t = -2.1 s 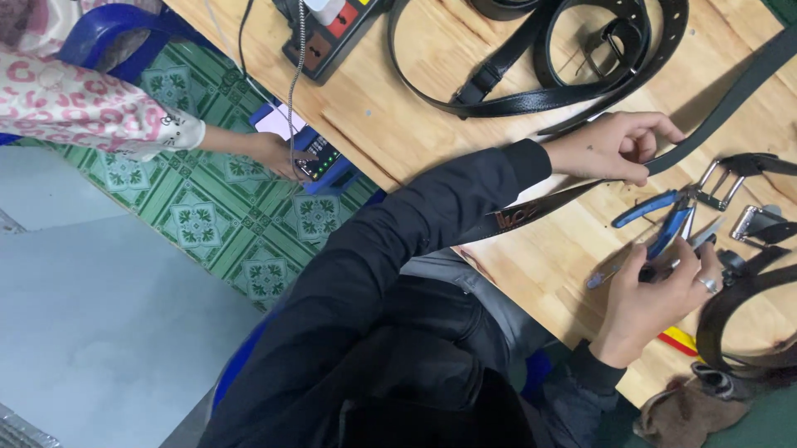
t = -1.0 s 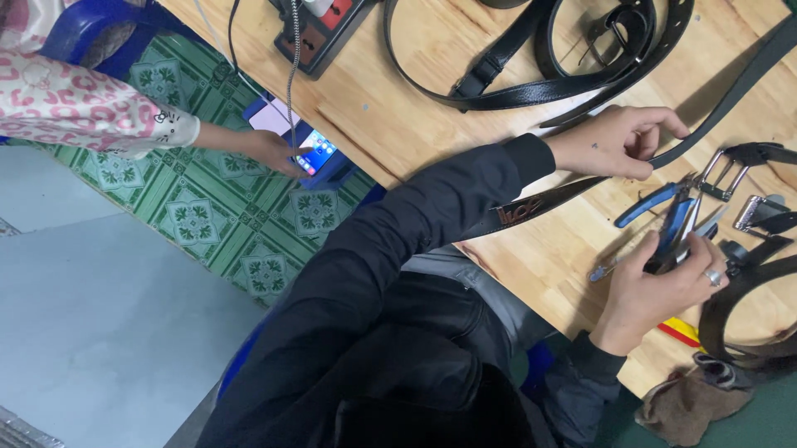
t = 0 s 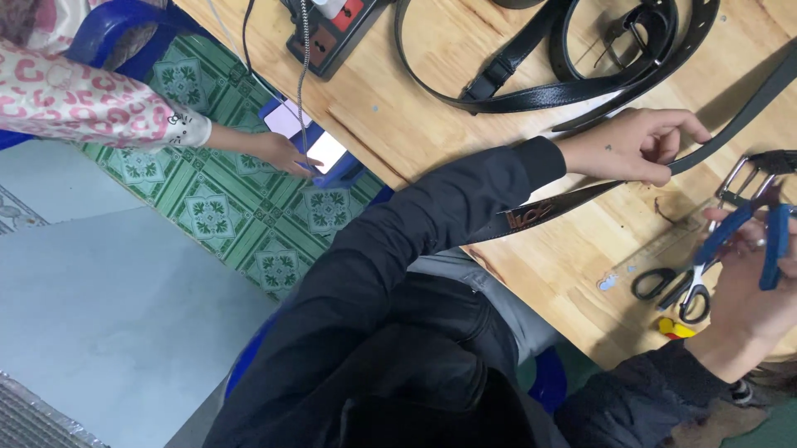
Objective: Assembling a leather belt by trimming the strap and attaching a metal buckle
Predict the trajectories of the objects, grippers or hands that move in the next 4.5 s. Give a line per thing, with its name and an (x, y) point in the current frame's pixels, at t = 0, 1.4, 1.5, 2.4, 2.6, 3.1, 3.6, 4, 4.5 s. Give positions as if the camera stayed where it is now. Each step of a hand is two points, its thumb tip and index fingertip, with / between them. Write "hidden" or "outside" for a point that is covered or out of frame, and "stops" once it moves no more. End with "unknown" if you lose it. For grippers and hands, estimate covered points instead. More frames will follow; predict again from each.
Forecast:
long black leather belt strap: (645, 175) (653, 175) (662, 173) (673, 174) (674, 173) (668, 175) (663, 171) stops
blue-handled cutting pliers: (753, 224) (736, 205) (739, 208) (709, 207) (712, 207) (718, 211) (699, 205) (692, 202) (687, 201)
left hand: (664, 177)/(707, 145) (671, 181)/(706, 145) (680, 179)/(709, 143) (699, 164)/(707, 151) (698, 162)/(707, 149) (699, 171)/(705, 156) (687, 166)/(697, 154) (684, 167)/(696, 152) (680, 170)/(693, 152)
right hand: (791, 240)/(753, 213) (744, 226)/(763, 192) (740, 225)/(769, 187) (682, 202)/(736, 183) (690, 202)/(738, 181) (690, 206)/(737, 182) (681, 200)/(715, 178) (669, 197)/(711, 171) (662, 195)/(703, 173)

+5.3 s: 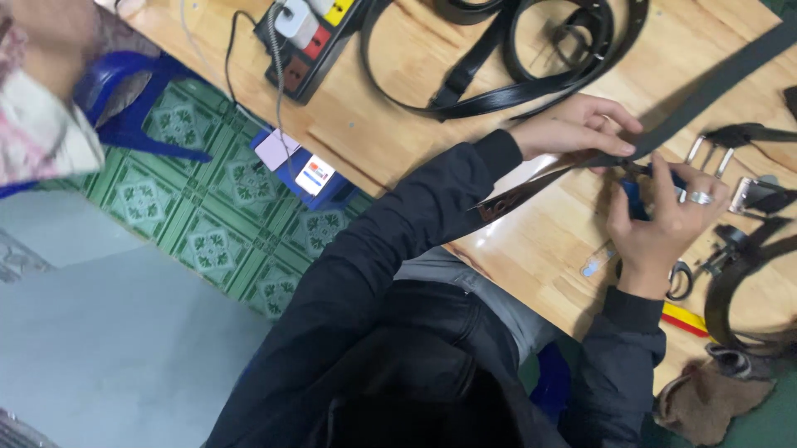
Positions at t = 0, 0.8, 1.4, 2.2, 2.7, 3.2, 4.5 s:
blue-handled cutting pliers: (640, 182) (668, 191) (667, 194) (654, 189) (639, 185) stops
left hand: (633, 151)/(639, 134) (640, 154)/(650, 131) (648, 153)/(656, 132) (643, 139)/(645, 117) (638, 129)/(621, 125) stops
right hand: (621, 179)/(652, 156) (649, 190)/(685, 163) (655, 190)/(687, 166) (646, 184)/(686, 165) (621, 178)/(663, 161) (622, 178)/(657, 163) (621, 175)/(655, 160)

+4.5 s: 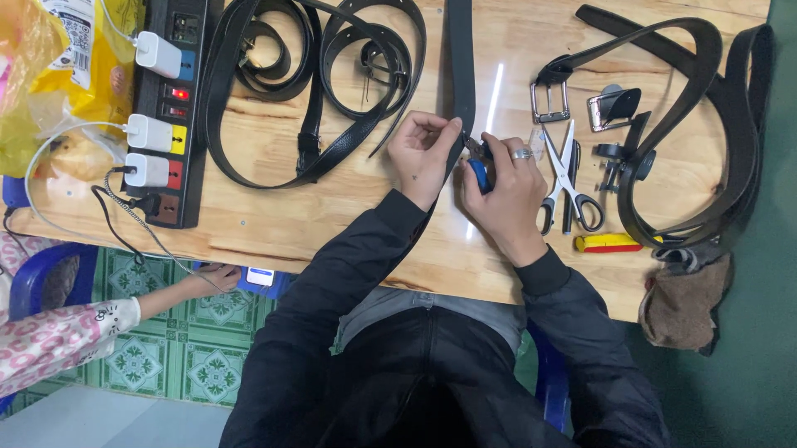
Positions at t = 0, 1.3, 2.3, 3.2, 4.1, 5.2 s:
left hand: (458, 120)/(446, 124) (456, 121)/(444, 130) (455, 120)/(443, 127) (453, 120)/(440, 125) (449, 126)/(443, 129) (445, 125)/(433, 111)

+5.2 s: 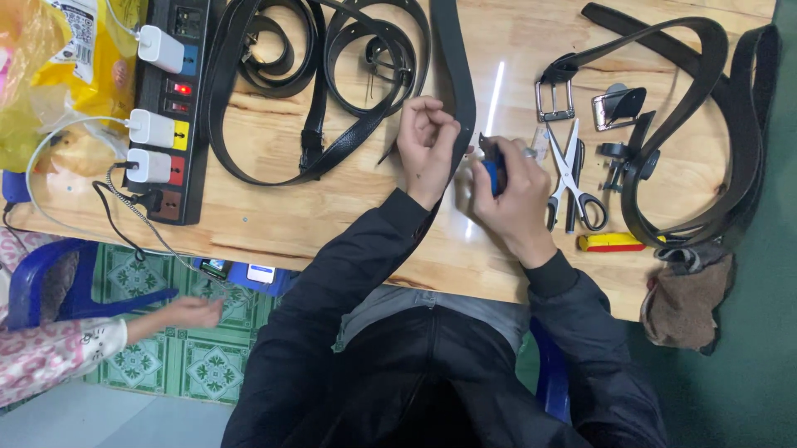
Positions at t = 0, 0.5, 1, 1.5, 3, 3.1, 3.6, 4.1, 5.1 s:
long black leather belt strap: (460, 144) (463, 142) (467, 142) (469, 144) (486, 143) (493, 138) (481, 158) stops
blue-handled cutting pliers: (492, 162) (491, 152) (495, 152) (504, 148) (570, 136) (573, 147) stops
left hand: (449, 122)/(437, 109) (456, 119)/(446, 110) (465, 118)/(456, 107) (479, 127)/(465, 102) (500, 143)/(493, 115) (505, 142)/(500, 112) (481, 158)/(476, 139) (302, 303)/(307, 321) (276, 236)/(252, 223)
right hand: (475, 160)/(488, 140) (482, 153)/(500, 127) (481, 156)/(499, 121) (492, 150)/(509, 119) (541, 129)/(558, 103) (521, 141)/(526, 113) (499, 147)/(494, 151) (497, 148)/(501, 162) (496, 150)/(499, 159)

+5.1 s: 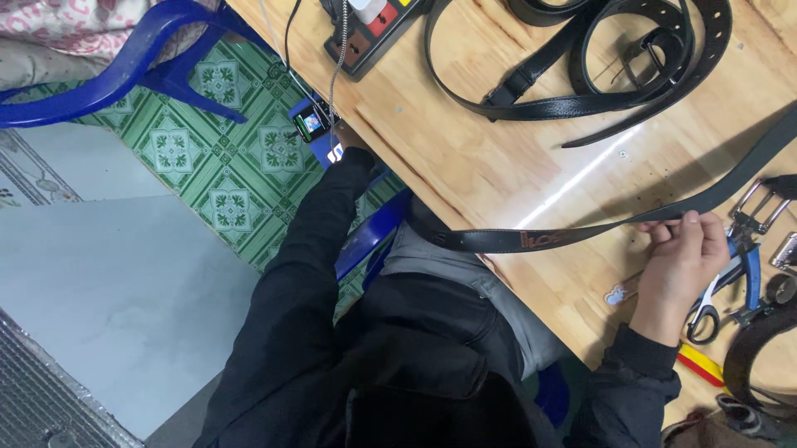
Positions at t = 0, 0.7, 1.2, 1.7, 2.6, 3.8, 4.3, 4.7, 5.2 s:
long black leather belt strap: (660, 214) (659, 208) (656, 207) (658, 210) (660, 207) (710, 228) (720, 193) (714, 181) (704, 183)
small blue plastic stool: (326, 144) (326, 144) (341, 145) (347, 149) hidden hidden hidden hidden hidden
left hand: (388, 139)/(374, 112) (389, 142)/(379, 120) (332, 168)/(313, 183) (360, 170)/(331, 150) (368, 199)/(365, 180) (713, 243)/(727, 227) (732, 193)/(745, 186) (732, 171)/(733, 167) (718, 178)/(720, 165)
right hand: (689, 214)/(686, 225) (689, 208)/(683, 220) (688, 204)/(685, 217) (690, 209)/(680, 222) (689, 212)/(678, 212) (725, 233)/(730, 227) (766, 228)/(770, 241) (757, 213)/(761, 226) (767, 201)/(768, 210)

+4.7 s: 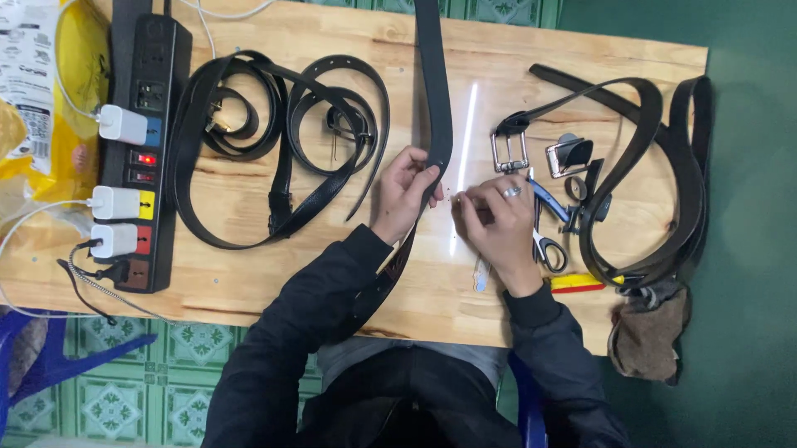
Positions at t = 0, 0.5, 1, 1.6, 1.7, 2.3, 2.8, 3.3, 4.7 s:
blue-handled cutting pliers: (540, 199) (540, 199) (540, 199) (540, 199) (540, 199) (501, 198) (483, 182) (494, 167) (466, 199)
left hand: (435, 167)/(434, 164) (440, 171)/(434, 162) (445, 172)/(440, 166) (444, 172)/(440, 167) (444, 171)/(440, 170) (440, 171)/(440, 173) (428, 166)/(431, 174) (431, 169)/(436, 174) (436, 176)/(443, 187)
right hand: (462, 191)/(470, 198) (456, 182)/(461, 187) (465, 195)/(468, 201) (478, 199)/(483, 208) (490, 200)/(491, 206) (489, 219)/(513, 211) (470, 202)/(476, 192) (475, 185)/(490, 187) (467, 212)/(471, 210)

